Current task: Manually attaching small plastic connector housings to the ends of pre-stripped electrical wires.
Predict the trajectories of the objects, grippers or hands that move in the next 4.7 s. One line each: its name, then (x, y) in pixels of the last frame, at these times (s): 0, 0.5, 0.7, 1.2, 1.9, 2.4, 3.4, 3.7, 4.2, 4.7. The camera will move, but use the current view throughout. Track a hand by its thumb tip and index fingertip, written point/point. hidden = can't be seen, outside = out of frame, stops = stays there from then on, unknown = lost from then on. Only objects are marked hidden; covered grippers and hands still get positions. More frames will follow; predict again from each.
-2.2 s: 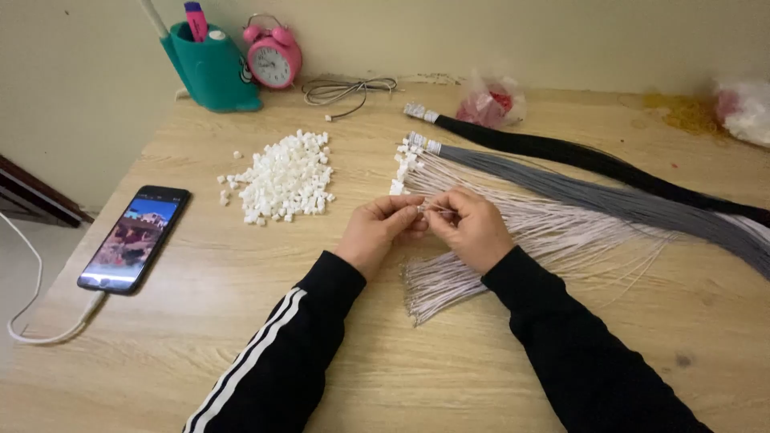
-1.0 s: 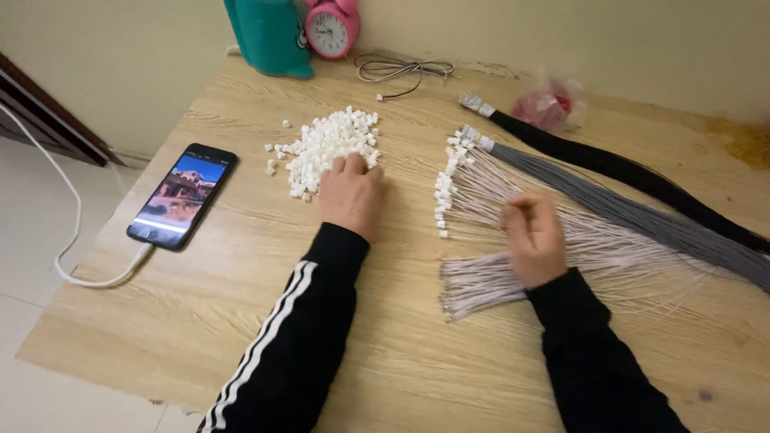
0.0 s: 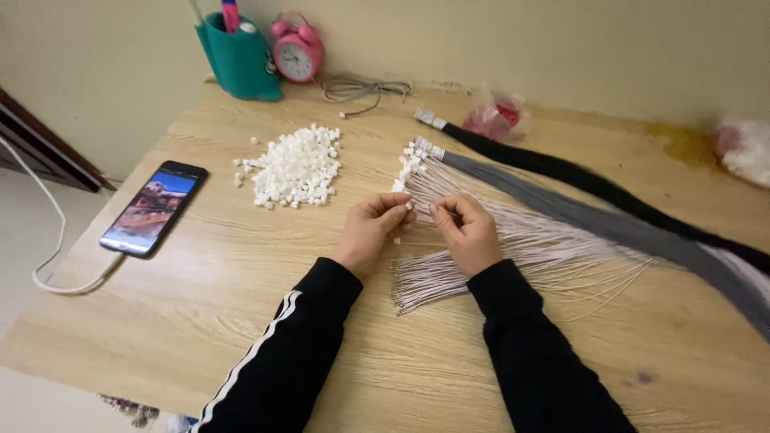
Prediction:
small white connector housing: (409, 206) (420, 214) (421, 216) (420, 217) (421, 219) (423, 219) hidden hidden hidden hidden
thin white wire: (433, 206) (439, 217) (439, 219) (443, 221) (442, 223) (443, 224) hidden hidden hidden hidden
thin white wire: hidden hidden hidden hidden hidden hidden hidden hidden (426, 254) (431, 230)
left hand: (406, 210)/(408, 200) (416, 216)/(420, 206) (417, 218)/(423, 207) (416, 219)/(421, 207) (417, 222)/(422, 211) (418, 221)/(422, 211) (405, 245)/(408, 223) (403, 253)/(404, 237) (401, 237)/(402, 227) (404, 224)/(409, 221)
right hand: (433, 206)/(434, 208) (434, 222)/(432, 221) (435, 221)/(433, 222) (438, 224)/(435, 225) (436, 224)/(436, 225) (437, 226)/(435, 225) (440, 270)/(432, 264) (433, 274)/(436, 271) (435, 256)/(441, 258) (437, 232)/(434, 236)

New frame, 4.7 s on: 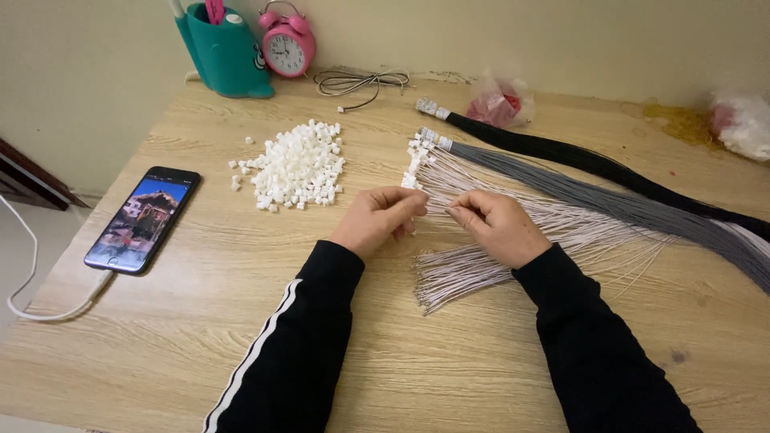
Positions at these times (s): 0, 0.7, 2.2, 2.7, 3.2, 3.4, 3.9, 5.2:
left hand: (421, 201)/(426, 198) (429, 203)/(430, 204) (434, 204)/(432, 203) (340, 183)/(341, 176) (337, 190)/(337, 186) (336, 190)/(335, 189) (425, 194)/(427, 191) (430, 204)/(437, 196)
right hand: (454, 210)/(450, 214) (443, 203)/(442, 202) (449, 198)/(450, 196) (450, 202)/(449, 200) (450, 201)/(450, 202) (448, 202)/(447, 202) (455, 197)/(453, 200) (452, 204)/(453, 210)

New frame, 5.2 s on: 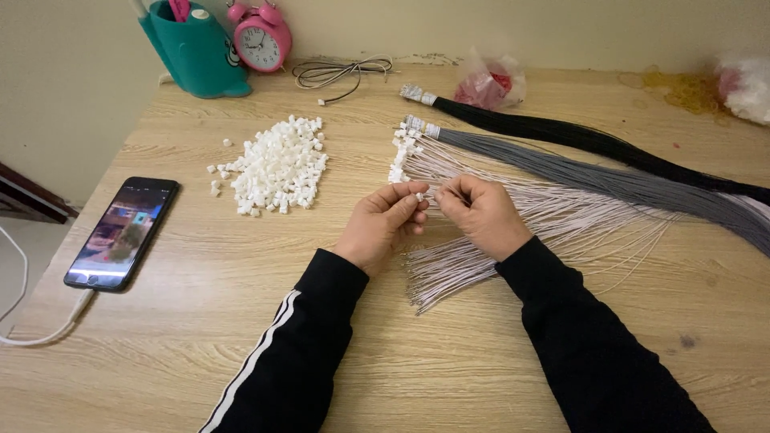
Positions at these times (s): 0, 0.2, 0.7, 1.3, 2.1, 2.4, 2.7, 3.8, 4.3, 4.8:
left hand: (416, 197)/(424, 188) (415, 197)/(423, 189) (417, 198)/(424, 188) (421, 198)/(425, 187) (400, 190)/(400, 170) (414, 186)/(413, 174) (414, 187)/(416, 185) (360, 204)/(359, 194) (386, 194)/(385, 178) (372, 200)/(374, 191)
right hand: (439, 196)/(440, 202) (438, 198)/(437, 199) (433, 197)/(437, 201) (434, 199)/(436, 203) (430, 188)/(426, 190) (429, 195)/(425, 193) (430, 188)/(423, 188) (433, 197)/(431, 195) stops

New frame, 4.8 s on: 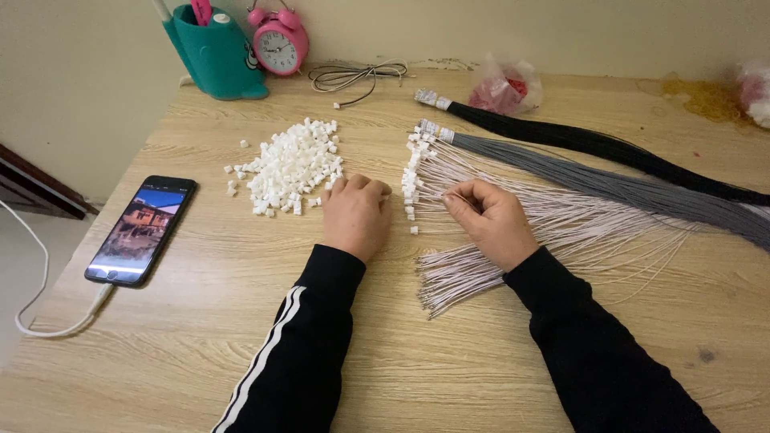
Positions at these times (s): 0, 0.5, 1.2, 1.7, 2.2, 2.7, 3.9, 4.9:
small white connector housing: hidden (420, 191) (427, 198) (429, 199) (433, 200) (429, 196) hidden hidden
left hand: (383, 203)/(386, 195) (423, 202)/(423, 187) (426, 203)/(429, 190) (428, 202)/(430, 191) (431, 203)/(433, 192) (427, 200)/(427, 190) (381, 174)/(384, 169) (424, 198)/(430, 183)

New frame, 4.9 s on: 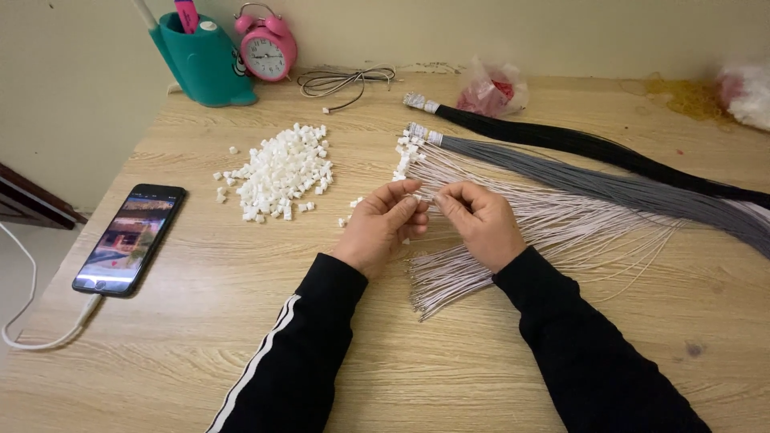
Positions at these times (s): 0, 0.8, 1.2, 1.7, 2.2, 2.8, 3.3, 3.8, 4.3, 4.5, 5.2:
left hand: (415, 200)/(421, 185) (418, 203)/(424, 193) (420, 205)/(425, 194) (421, 205)/(423, 196) (420, 206)/(425, 198) (420, 203)/(421, 196) (402, 198)/(403, 190) (383, 167)/(387, 222) (384, 203)/(389, 219) (409, 212)/(410, 226) (408, 223)/(408, 215)
right hand: (441, 194)/(434, 200) (440, 205)/(435, 213) (439, 207)/(437, 215) (439, 204)/(437, 213) (435, 206)/(435, 214) (435, 205)/(430, 211) (425, 225)/(422, 222) (420, 244)/(423, 238) (426, 242)/(428, 235) (429, 256)/(429, 251) (429, 265)/(434, 262)

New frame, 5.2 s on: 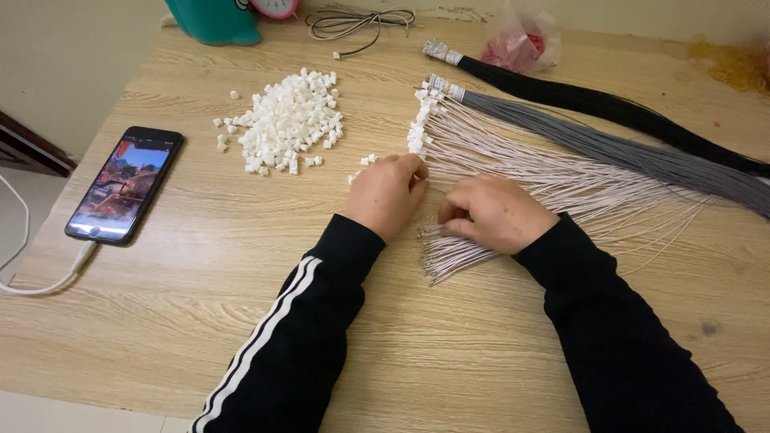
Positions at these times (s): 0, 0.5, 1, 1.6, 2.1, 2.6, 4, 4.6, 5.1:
thin white wire: hidden (440, 214) (443, 205) (450, 177) (456, 169) (457, 166) (466, 159) (465, 162) (464, 166)
left hand: (422, 184)/(423, 176) (416, 179)/(426, 173) (419, 175)/(427, 167) (431, 167)/(433, 171) (425, 158)/(424, 155) (385, 168)/(384, 156) (432, 166)/(438, 156) stops
right hand: (443, 229)/(448, 227) (444, 215)/(450, 215) (440, 201)/(441, 209) (452, 177)/(446, 183) (456, 178)/(453, 173) (457, 177)/(453, 174) (462, 168)/(458, 170) stops

